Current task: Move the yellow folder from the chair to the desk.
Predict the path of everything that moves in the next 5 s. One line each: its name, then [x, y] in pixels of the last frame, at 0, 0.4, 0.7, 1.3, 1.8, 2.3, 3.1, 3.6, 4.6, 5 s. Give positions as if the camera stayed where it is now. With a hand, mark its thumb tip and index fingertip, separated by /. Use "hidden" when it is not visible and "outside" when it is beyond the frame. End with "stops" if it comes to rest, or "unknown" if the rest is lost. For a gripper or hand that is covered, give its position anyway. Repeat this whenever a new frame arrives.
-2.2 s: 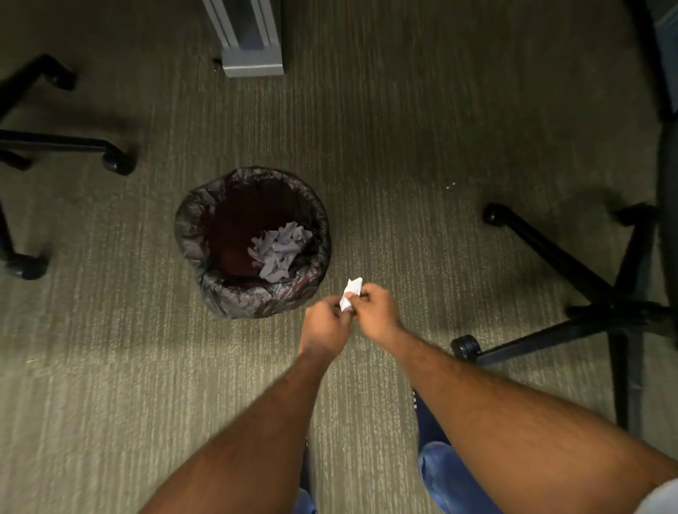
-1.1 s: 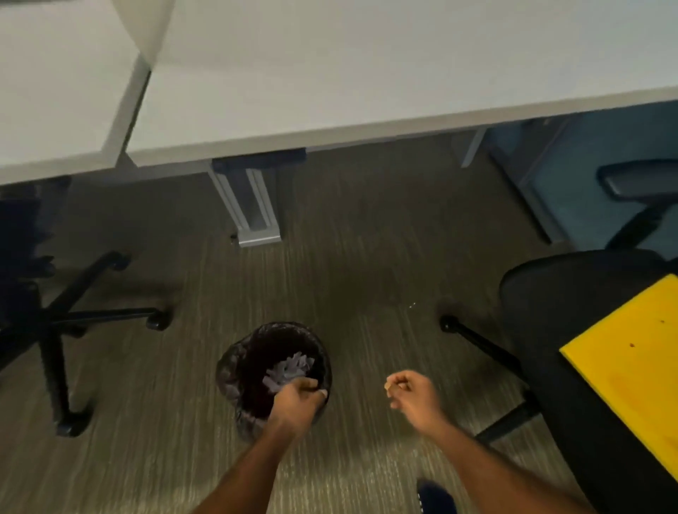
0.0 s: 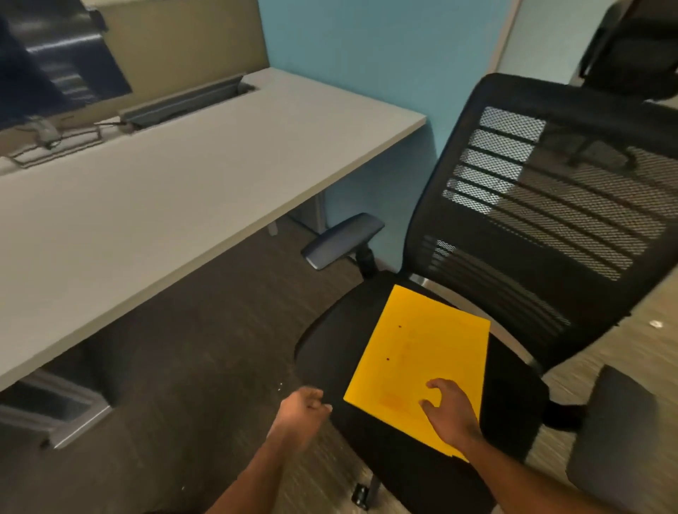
yellow folder: [424, 366] [422, 367] [421, 369] [419, 368] [358, 327] [237, 309] outside outside outside outside
left hand: [329, 404]/[321, 393] [369, 398]/[354, 378] [372, 390]/[349, 371] [360, 390]/[362, 372] [295, 388]/[292, 363] [149, 424]/[133, 398] outside outside outside outside
right hand: [422, 402]/[427, 385] [447, 402]/[459, 374] [446, 401]/[458, 376] [455, 387]/[472, 373] [418, 353]/[415, 355] [301, 323]/[294, 313] [37, 304]/[39, 273] outside outside outside

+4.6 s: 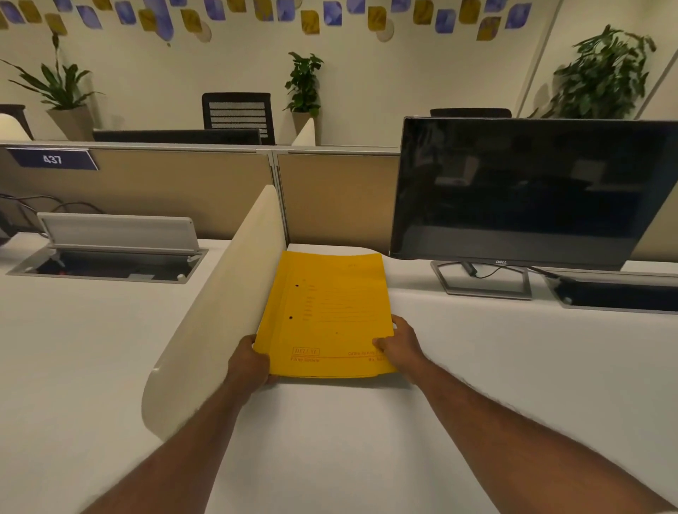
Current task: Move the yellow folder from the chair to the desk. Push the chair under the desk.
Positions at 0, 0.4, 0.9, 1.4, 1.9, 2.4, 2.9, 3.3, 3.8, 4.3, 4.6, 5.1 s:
yellow folder: [328, 314] [338, 307] stops
left hand: [261, 356]/[259, 340] [289, 347]/[275, 337] [294, 344]/[277, 347] [298, 389]/[276, 368] outside/[230, 496] outside outside outside unknown
right hand: [376, 339]/[385, 319] [367, 337]/[393, 319] [367, 339]/[397, 328] [394, 385]/[413, 354] outside/[442, 483] outside outside unknown

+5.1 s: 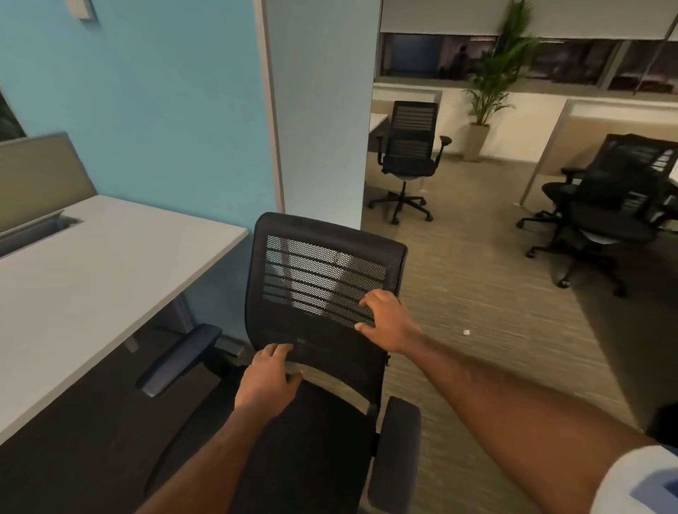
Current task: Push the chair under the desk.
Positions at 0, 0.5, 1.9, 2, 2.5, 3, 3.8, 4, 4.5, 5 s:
black mesh-back office chair: [307, 371] [320, 359] [331, 373] [332, 378] [313, 405] [256, 444] [169, 507] outside outside [197, 474]
left hand: [302, 367]/[291, 340] [345, 329]/[326, 305] [418, 483]/[379, 434] [414, 497]/[378, 443] outside/[344, 482] outside outside outside outside [293, 357]/[232, 354]
right hand: [356, 323]/[361, 302] [374, 255]/[381, 229] [375, 266]/[394, 250] [378, 270]/[400, 254] [369, 284]/[395, 284] [321, 308]/[347, 305] [235, 385]/[251, 384] [234, 399]/[245, 397] [231, 373]/[260, 394] [219, 329]/[207, 308]

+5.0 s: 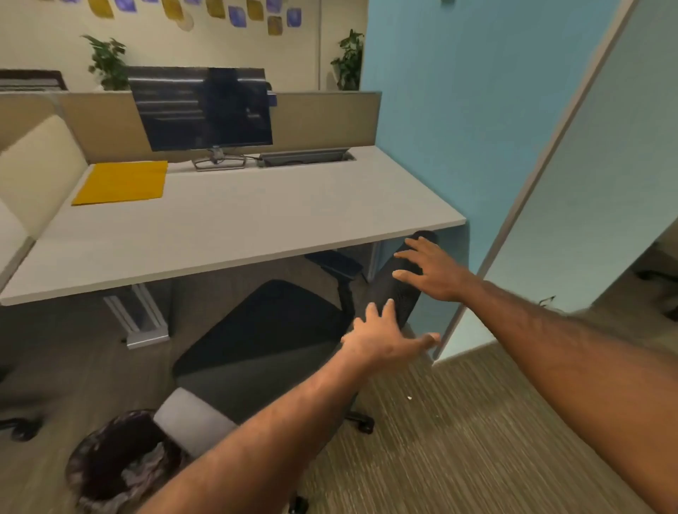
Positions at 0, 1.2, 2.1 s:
black mesh-back office chair: [323, 355] [317, 336] [280, 288]
left hand: [437, 334]/[392, 298] [339, 305]/[324, 278] [271, 248]/[239, 229]
right hand: [395, 274]/[396, 254] [353, 264]/[371, 277] [302, 236]/[321, 238]

